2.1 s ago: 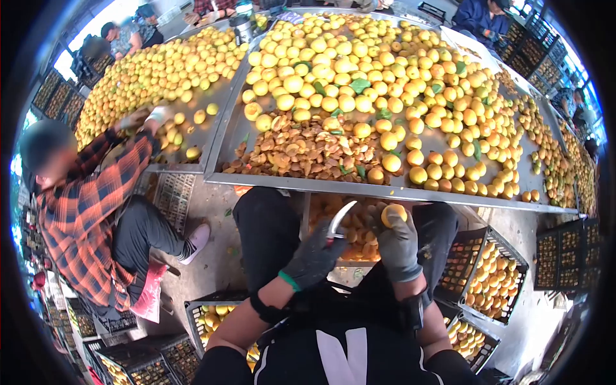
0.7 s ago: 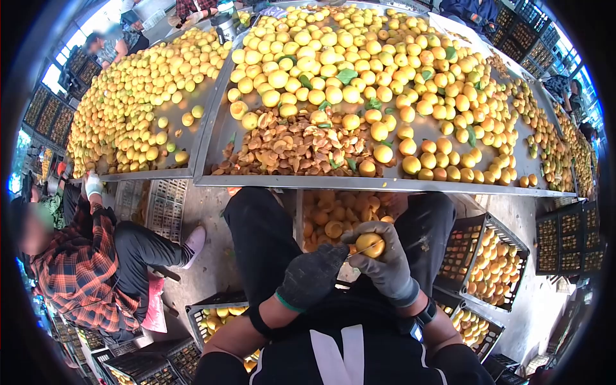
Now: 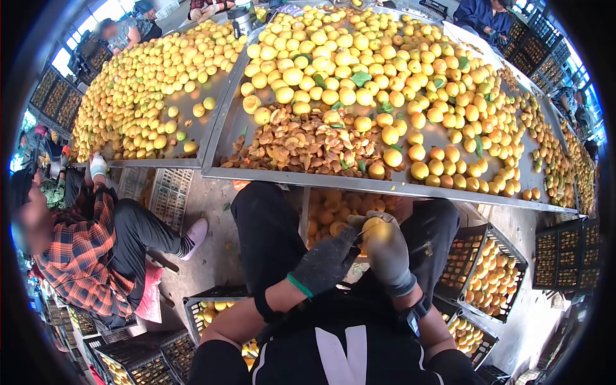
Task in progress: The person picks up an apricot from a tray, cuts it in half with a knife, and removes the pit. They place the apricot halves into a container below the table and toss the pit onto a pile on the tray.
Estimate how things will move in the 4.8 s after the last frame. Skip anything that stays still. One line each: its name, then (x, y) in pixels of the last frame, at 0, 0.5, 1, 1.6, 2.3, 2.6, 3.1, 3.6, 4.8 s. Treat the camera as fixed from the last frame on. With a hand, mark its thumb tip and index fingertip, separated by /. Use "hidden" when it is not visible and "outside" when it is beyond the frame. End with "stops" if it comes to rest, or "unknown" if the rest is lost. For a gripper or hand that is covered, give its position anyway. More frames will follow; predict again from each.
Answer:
curved knife with red handle: (354, 240) (360, 242) (358, 234) (355, 225) (362, 258) (366, 275) (340, 254) (324, 210) (349, 248)
orange-yellow apricot: (375, 230) (374, 229) (369, 226) (375, 225) (358, 254) (363, 262) (357, 250) (376, 233) (366, 264)
left hand: (355, 252)/(354, 233) (363, 256)/(361, 228) (351, 241)/(353, 224) (351, 238)/(349, 221) (365, 274)/(369, 236) (363, 281)/(371, 242) (371, 257)/(360, 239) (337, 205)/(345, 210) (353, 259)/(341, 241)
right hand: (372, 239)/(368, 214) (379, 233)/(370, 209) (372, 228)/(364, 211) (364, 230)/(372, 206) (368, 248)/(344, 249) (373, 255)/(344, 249) (377, 245)/(358, 221) (398, 221)/(368, 217) (364, 257)/(359, 242)

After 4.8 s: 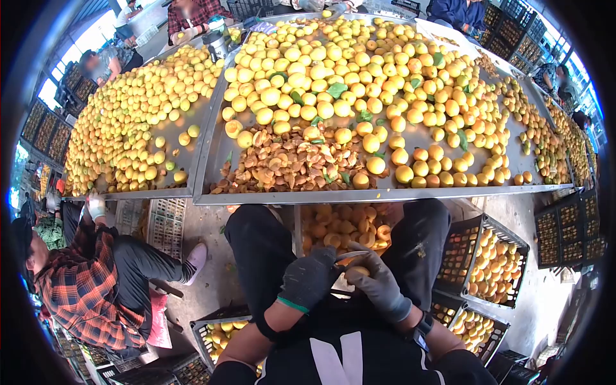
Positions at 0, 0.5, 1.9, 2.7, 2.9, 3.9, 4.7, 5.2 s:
curved knife with red handle: (340, 260) (312, 246) (278, 246) (281, 252) (279, 243) (259, 235) (276, 229) (310, 230)
orange-yellow apricot: (357, 273) (354, 270) (341, 278) (335, 282) (337, 282) (354, 247) hidden hidden
yellow apricot: (371, 142) (371, 142) (371, 142) (371, 142) (371, 142) (371, 142) (370, 141) (379, 152)
left hand: (345, 270)/(331, 254) (338, 258)/(330, 243) (309, 243)/(306, 239) (311, 255)/(306, 245) (310, 241)/(307, 238) (275, 229)/(277, 233) (293, 227)/(292, 230) (325, 236)/(324, 236)
right hand: (354, 267)/(349, 253) (367, 247)/(349, 257) (334, 284)/(331, 269) (327, 293)/(326, 271) (329, 290)/(329, 269) (348, 252)/(357, 227) (370, 155)/(369, 139) (384, 144)/(373, 142)

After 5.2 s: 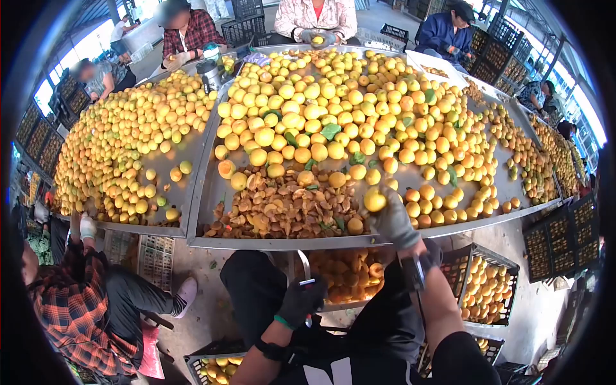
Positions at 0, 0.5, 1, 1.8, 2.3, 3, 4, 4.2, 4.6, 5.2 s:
curved knife with red handle: (307, 276) (337, 300) (351, 318) (341, 306) (343, 313) (336, 308) (309, 273) (348, 298) (340, 322) (344, 319)
yellow apricot: (374, 200) (359, 296) (370, 311) (360, 322) (361, 320) (365, 323) (381, 301) (395, 300) (385, 315) (375, 322)
left hand: (322, 281)/(321, 281) (347, 305)/(338, 291) (334, 327)/(360, 326) (345, 318)/(337, 304) (345, 324)/(339, 310) (344, 322)/(335, 302) (335, 302)/(326, 283) (343, 315)/(337, 298) (350, 331)/(344, 312) (336, 326)/(337, 313)
right hand: (379, 193)/(369, 190) (355, 281)/(349, 279) (370, 295)/(362, 297) (353, 303)/(344, 303) (365, 300)/(349, 301) (362, 316)/(353, 301) (388, 292)/(372, 276) (405, 296)/(385, 271) (386, 321)/(376, 288) (371, 333)/(371, 303)

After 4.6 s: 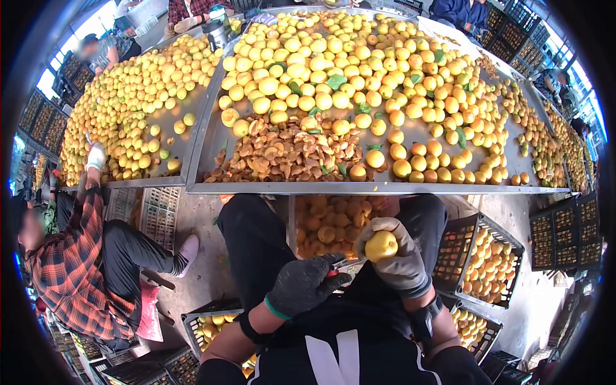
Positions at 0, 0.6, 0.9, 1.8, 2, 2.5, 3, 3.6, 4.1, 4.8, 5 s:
curved knife with red handle: (335, 269) (340, 268) (339, 267) (336, 251) (339, 253) (338, 245) (330, 241) (301, 232) (327, 251) (339, 276) (339, 277)
yellow apricot: (381, 246) (372, 255) (369, 254) (360, 240) (362, 238) (354, 232) (345, 228) (371, 219) (378, 243) (370, 268) (371, 268)
left hand: (346, 280)/(339, 258) (331, 276)/(333, 261) (331, 271)/(336, 257) (336, 261)/(328, 248) (340, 260)/(332, 246) (336, 252)/(332, 239) (329, 250)/(323, 234) (313, 242)/(304, 236) (324, 258)/(318, 251) (328, 276)/(338, 260) (331, 279)/(337, 265)
right hand: (384, 267)/(375, 228) (367, 281)/(369, 245) (365, 280)/(365, 244) (354, 261)/(353, 224) (359, 256)/(354, 217) (368, 230)/(342, 216) (358, 227)/(343, 212) (384, 219)/(375, 194) (376, 260)/(372, 223) (360, 293)/(358, 257) (357, 289)/(361, 257)

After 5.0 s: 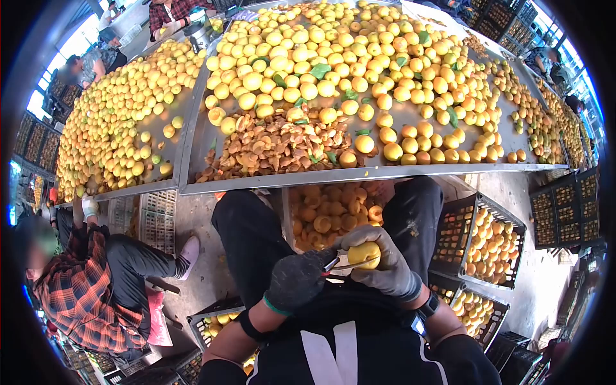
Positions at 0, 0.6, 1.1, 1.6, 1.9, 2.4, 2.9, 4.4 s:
curved knife with red handle: (334, 267) (334, 253) (325, 247) (341, 244) (325, 230) (310, 171) (338, 237) (313, 211)
yellow apricot: (364, 255) (356, 245) (344, 239) (362, 228) (375, 211) (351, 218) (337, 240) (347, 230)
left hand: (326, 269)/(331, 255) (324, 262)/(326, 241) (319, 248)/(325, 226) (346, 249)/(338, 206) (333, 240)/(317, 202) (323, 188)/(302, 158) (348, 257)/(341, 209) (345, 215)/(347, 206)
right hand: (351, 278)/(352, 244) (346, 266)/(349, 229) (333, 259)/(332, 215) (364, 233)/(353, 200) (387, 210)/(364, 197) (367, 200)/(344, 205) (352, 226)/(331, 222) (353, 208)/(340, 208)

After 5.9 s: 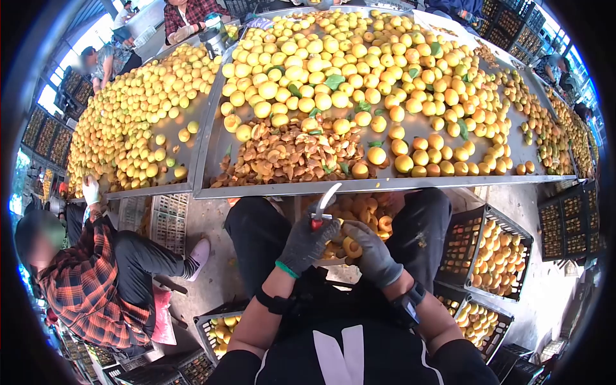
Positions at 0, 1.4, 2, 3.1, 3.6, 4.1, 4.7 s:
curved knife with red handle: (319, 213) (285, 223) (293, 243) (289, 238) (292, 237) (296, 223) (257, 215)
yellow apricot: (351, 246) (345, 258) (350, 279) (343, 274) (343, 279) (342, 271) (354, 255)
left hand: (338, 227)/(328, 201) (296, 208)/(297, 202) (317, 243)/(316, 230) (316, 235)/(315, 231) (318, 235)/(318, 233) (317, 216)/(321, 224) (273, 209)/(277, 215)
right hand: (349, 232)/(339, 224) (334, 262)/(341, 252) (343, 288)/(335, 271) (333, 281)/(334, 265) (330, 291)/(334, 267) (334, 284)/(334, 262) (359, 240)/(347, 240)

